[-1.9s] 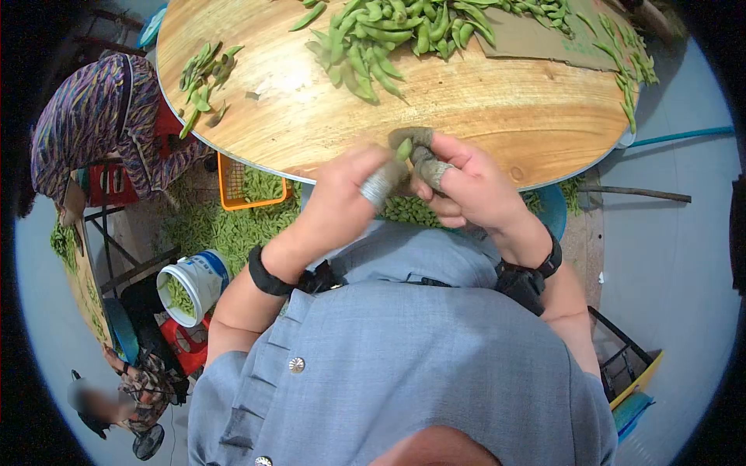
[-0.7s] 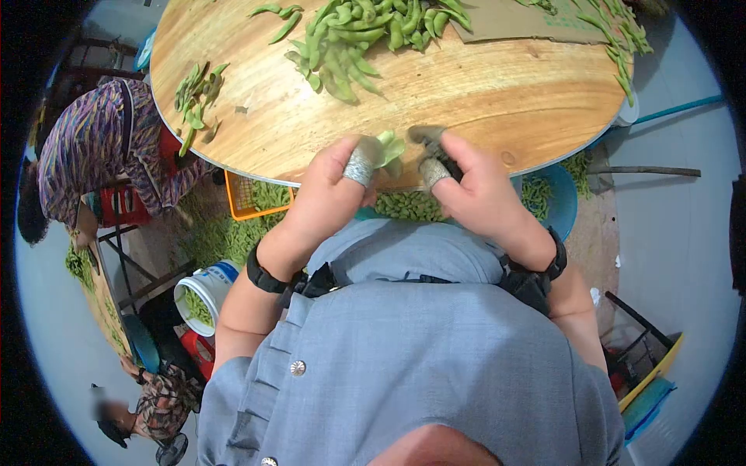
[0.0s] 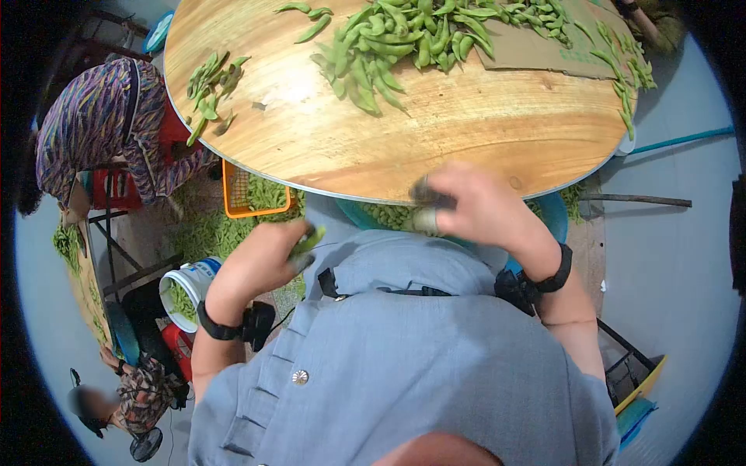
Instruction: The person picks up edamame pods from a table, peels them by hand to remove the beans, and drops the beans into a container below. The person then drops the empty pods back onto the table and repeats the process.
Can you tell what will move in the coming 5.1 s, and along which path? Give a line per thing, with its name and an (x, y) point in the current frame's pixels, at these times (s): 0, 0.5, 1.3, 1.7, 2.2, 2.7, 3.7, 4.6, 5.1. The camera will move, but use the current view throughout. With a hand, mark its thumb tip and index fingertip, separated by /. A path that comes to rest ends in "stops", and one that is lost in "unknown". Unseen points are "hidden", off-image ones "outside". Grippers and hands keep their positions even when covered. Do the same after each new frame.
green edamame pod: (389, 96) (376, 125) (408, 143) (410, 148) (412, 170) (415, 160) (412, 199) (422, 198) (411, 188)
left hand: (312, 255)/(312, 239) (375, 155)/(387, 143) (407, 173)/(414, 169) (403, 179)/(409, 170) (399, 193)/(419, 193) (392, 184)/(400, 165) (408, 185)/(412, 212) (408, 234)/(424, 224) (390, 203)/(400, 194)
right hand: (424, 206)/(428, 188) (410, 154)/(406, 154) (441, 180)/(418, 161) (444, 186)/(415, 146) (444, 185)/(413, 172) (436, 180)/(415, 166) (437, 184)/(432, 169) (434, 212)/(447, 195) (433, 231)/(446, 214)

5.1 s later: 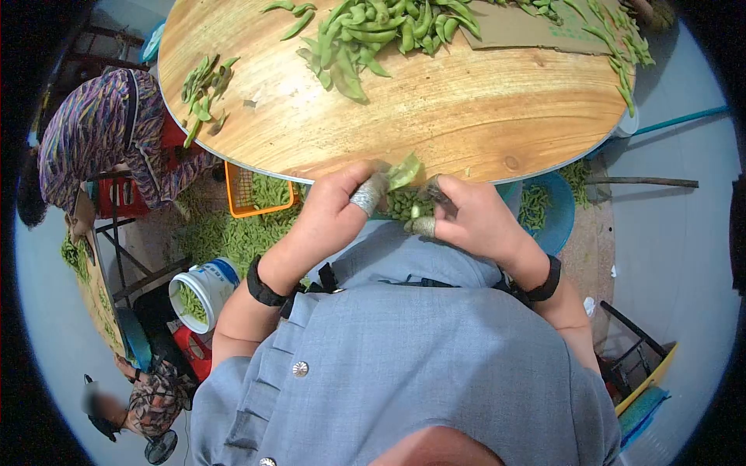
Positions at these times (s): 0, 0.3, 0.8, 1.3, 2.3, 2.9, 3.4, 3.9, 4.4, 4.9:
green edamame pod: (403, 174) (423, 158) (399, 159) (386, 167) (407, 167) hidden hidden hidden hidden hidden
green edamame pod: hidden hidden hidden hidden hidden (348, 86) (370, 118) (385, 136) (389, 136) (389, 145)
left hand: (378, 188)/(389, 178) (397, 192)/(408, 191) (383, 184)/(397, 186) (372, 192)/(381, 196) (391, 192)/(400, 199) (291, 237)/(273, 232) (358, 121)/(368, 120) (373, 145)/(388, 159) (383, 158)/(395, 150) (381, 164)/(385, 154)
right hand: (424, 214)/(438, 197) (418, 175)/(418, 171) (397, 187)/(400, 172) (393, 201)/(390, 184) (415, 196)/(404, 180) (353, 102)/(368, 93) (396, 133)/(405, 126) (416, 154)/(410, 144) (423, 171)/(395, 145) (420, 169)/(391, 153)

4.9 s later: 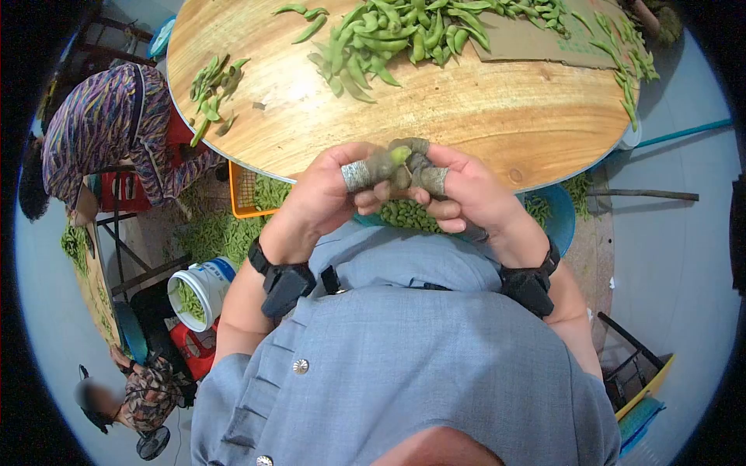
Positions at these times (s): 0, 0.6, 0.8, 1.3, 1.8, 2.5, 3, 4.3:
green edamame pod: (399, 155) (408, 167) (413, 176) (363, 179) hidden hidden hidden hidden
green edamame pod: hidden hidden hidden (383, 75) (380, 139) (402, 148) (409, 170) (418, 180)
left hand: (390, 173)/(393, 163) (391, 169)/(404, 167) (391, 191)/(405, 181) (362, 192)/(365, 180) (359, 198)/(368, 183) (391, 168)/(400, 158) (399, 188)/(404, 183) (395, 183)/(404, 199)
right hand: (428, 180)/(400, 163) (438, 187)/(414, 165) (435, 182)/(432, 163) (395, 102)/(404, 91) (400, 158)/(405, 143) (434, 181)/(405, 143) (434, 189)/(410, 177) (432, 170)/(425, 177)

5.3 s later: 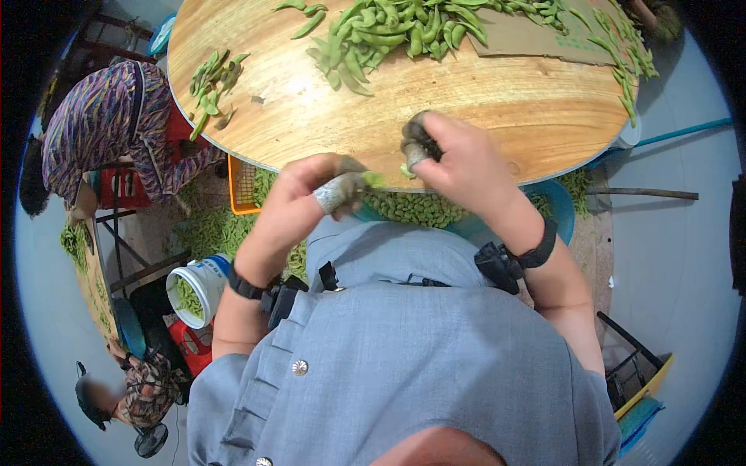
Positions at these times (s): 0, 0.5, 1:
left hand: (354, 183)/(365, 181) (305, 164)/(305, 148) (359, 94)/(348, 86)
right hand: (414, 161)/(419, 141) (381, 275)/(372, 243) (279, 364)/(248, 314)

